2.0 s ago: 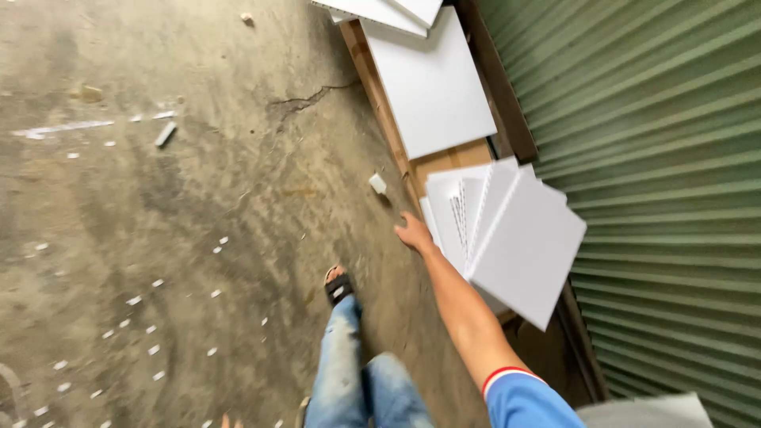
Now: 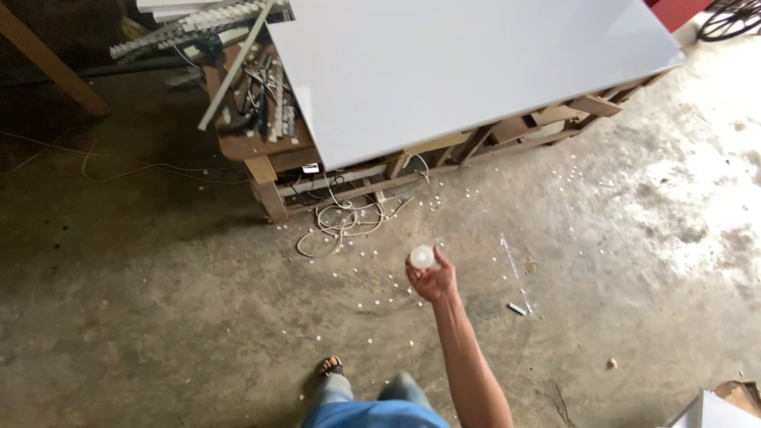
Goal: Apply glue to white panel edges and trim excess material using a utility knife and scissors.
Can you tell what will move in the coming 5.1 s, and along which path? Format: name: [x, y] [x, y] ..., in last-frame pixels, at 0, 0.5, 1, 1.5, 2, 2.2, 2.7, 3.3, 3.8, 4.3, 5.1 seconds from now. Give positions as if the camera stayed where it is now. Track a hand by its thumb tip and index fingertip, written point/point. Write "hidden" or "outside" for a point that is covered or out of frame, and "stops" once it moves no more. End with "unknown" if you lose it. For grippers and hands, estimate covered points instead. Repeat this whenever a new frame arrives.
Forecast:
white glue bottle with nozzle: [422, 257] [376, 154] [348, 116] [349, 120] [326, 103] [323, 98] [322, 111] [314, 114] [318, 116] [322, 121] [326, 126]
large white panel: [470, 71] [470, 71] [438, 58] [432, 62] [430, 76] [430, 77] [433, 76] [440, 77] stops
right hand: [438, 247]/[416, 252] [388, 143]/[379, 141] [358, 97]/[344, 100] [352, 100]/[349, 99] [315, 77]/[325, 83] [302, 78]/[317, 76] [297, 85]/[315, 91] [288, 83]/[302, 93] [291, 81]/[301, 95] [295, 83]/[305, 97] [297, 85]/[307, 100]

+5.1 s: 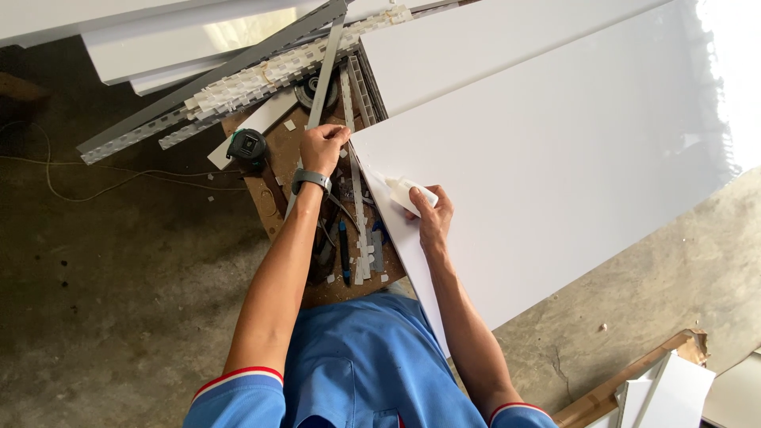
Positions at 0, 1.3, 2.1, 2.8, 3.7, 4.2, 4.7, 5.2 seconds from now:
white glue bottle with nozzle: [411, 196] [415, 204] [446, 186] [457, 156] stops
large white panel: [553, 157] [549, 159] [541, 154] [528, 155] [510, 139] [504, 137] [512, 137] [511, 141]
left hand: [346, 129]/[347, 129] [344, 125]/[345, 124] [341, 124]/[339, 117] [352, 124]/[350, 117] [355, 119]/[349, 116] [342, 119]/[346, 105] [353, 131]/[370, 111] [352, 134]/[367, 110]
right hand: [414, 189]/[416, 195] [417, 199]/[419, 203] [430, 195]/[455, 176] [372, 191]/[413, 171] [358, 147]/[388, 137] stops

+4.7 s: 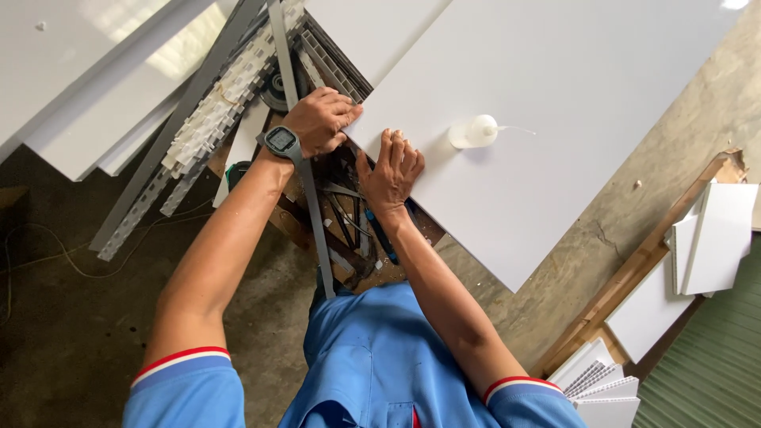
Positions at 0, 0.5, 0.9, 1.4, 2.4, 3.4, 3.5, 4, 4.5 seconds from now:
white glue bottle with nozzle: [474, 132] [474, 132] [474, 132] [474, 132] [474, 132] [474, 132] [474, 132] [474, 132] [493, 199]
large white panel: [535, 107] [534, 113] [532, 110] [528, 114] [520, 122] [538, 143] [543, 148] [586, 171] [599, 177]
left hand: [348, 130]/[361, 103] [348, 135]/[357, 104] [344, 138]/[352, 101] [347, 143]/[350, 96] [354, 133]/[351, 107] [366, 193]/[356, 189] [380, 201]/[370, 198] [413, 239]/[366, 225] [437, 261]/[398, 249]
right hand: [361, 149]/[388, 131] [361, 146]/[387, 129] [361, 148]/[386, 125] [385, 175]/[385, 126] [531, 251]/[532, 239] [547, 275]/[562, 256] [563, 266]/[578, 245] [518, 241]/[575, 200] [482, 222]/[502, 196]

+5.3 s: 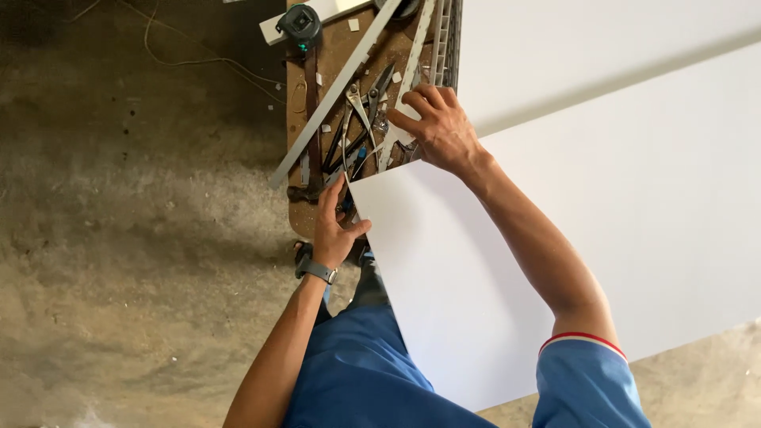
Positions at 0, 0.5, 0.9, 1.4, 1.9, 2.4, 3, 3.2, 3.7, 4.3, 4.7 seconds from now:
large white panel: [571, 220] [567, 232] [575, 235] [577, 234] [579, 237] [581, 220] [596, 212] [594, 222] stops
left hand: [371, 223]/[343, 173] [368, 219]/[344, 171] [367, 218]/[345, 173] [368, 217]/[344, 171] [367, 215]/[344, 169] [365, 201]/[343, 157] [369, 180]/[347, 135] stops
right hand: [413, 121]/[387, 112] [416, 126]/[388, 116] [418, 129]/[391, 121] [415, 124]/[385, 117] [417, 123]/[384, 115] [419, 117]/[390, 97] [422, 93]/[390, 83] [423, 93]/[390, 81] [419, 97]/[385, 79] [415, 96]/[383, 82] [415, 89]/[381, 80]

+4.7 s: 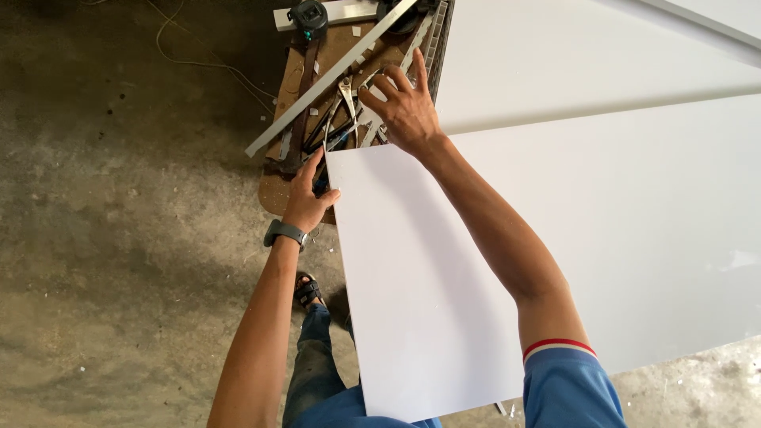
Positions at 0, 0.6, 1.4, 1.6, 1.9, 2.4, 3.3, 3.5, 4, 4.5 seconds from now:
white glue bottle with nozzle: hidden hidden hidden hidden [398, 90] [378, 87] [364, 56] [361, 62] [365, 39] [365, 39]
large white panel: [559, 244] [560, 246] [559, 244] [555, 244] [544, 235] [524, 228] [428, 95] [421, 63] [468, 132] [566, 234]
left hand: [339, 194]/[321, 148] [340, 194]/[322, 149] [339, 194]/[321, 149] [338, 194]/[320, 148] [330, 187]/[312, 142] [328, 181]/[311, 137] [321, 198]/[307, 167] [322, 195]/[308, 161] [315, 204]/[305, 173] [332, 188]/[357, 167]
right hand: [391, 105]/[359, 93] [385, 104]/[355, 96] [384, 109]/[356, 100] [391, 114]/[363, 96] [380, 108]/[400, 72] [368, 103]/[401, 67] [353, 67]/[375, 50] [350, 76]/[375, 53] [423, 274]/[467, 273] [466, 398]/[471, 396]

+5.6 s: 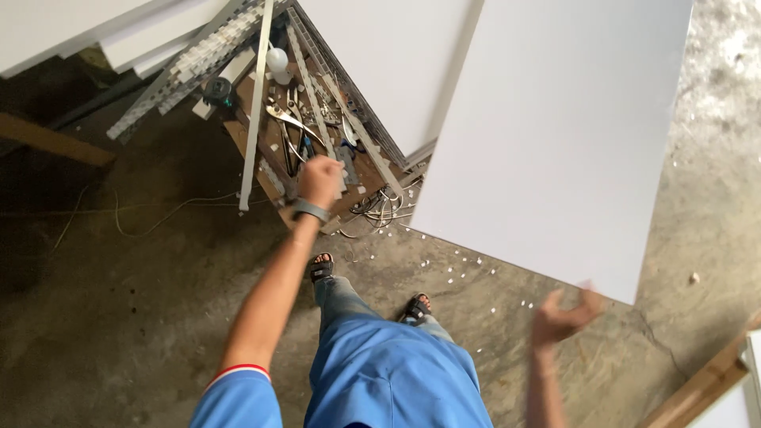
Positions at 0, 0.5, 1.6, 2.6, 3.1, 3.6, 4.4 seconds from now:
left hand: [338, 165]/[342, 169] [293, 164]/[282, 168] [289, 124]/[278, 135] [312, 152]/[314, 146] unknown
right hand: [553, 289]/[578, 280] [365, 244]/[406, 234] [367, 327]/[368, 318] [362, 320]/[364, 314] [370, 152]/[375, 142] [367, 161]/[366, 141] [354, 150]/[361, 157]

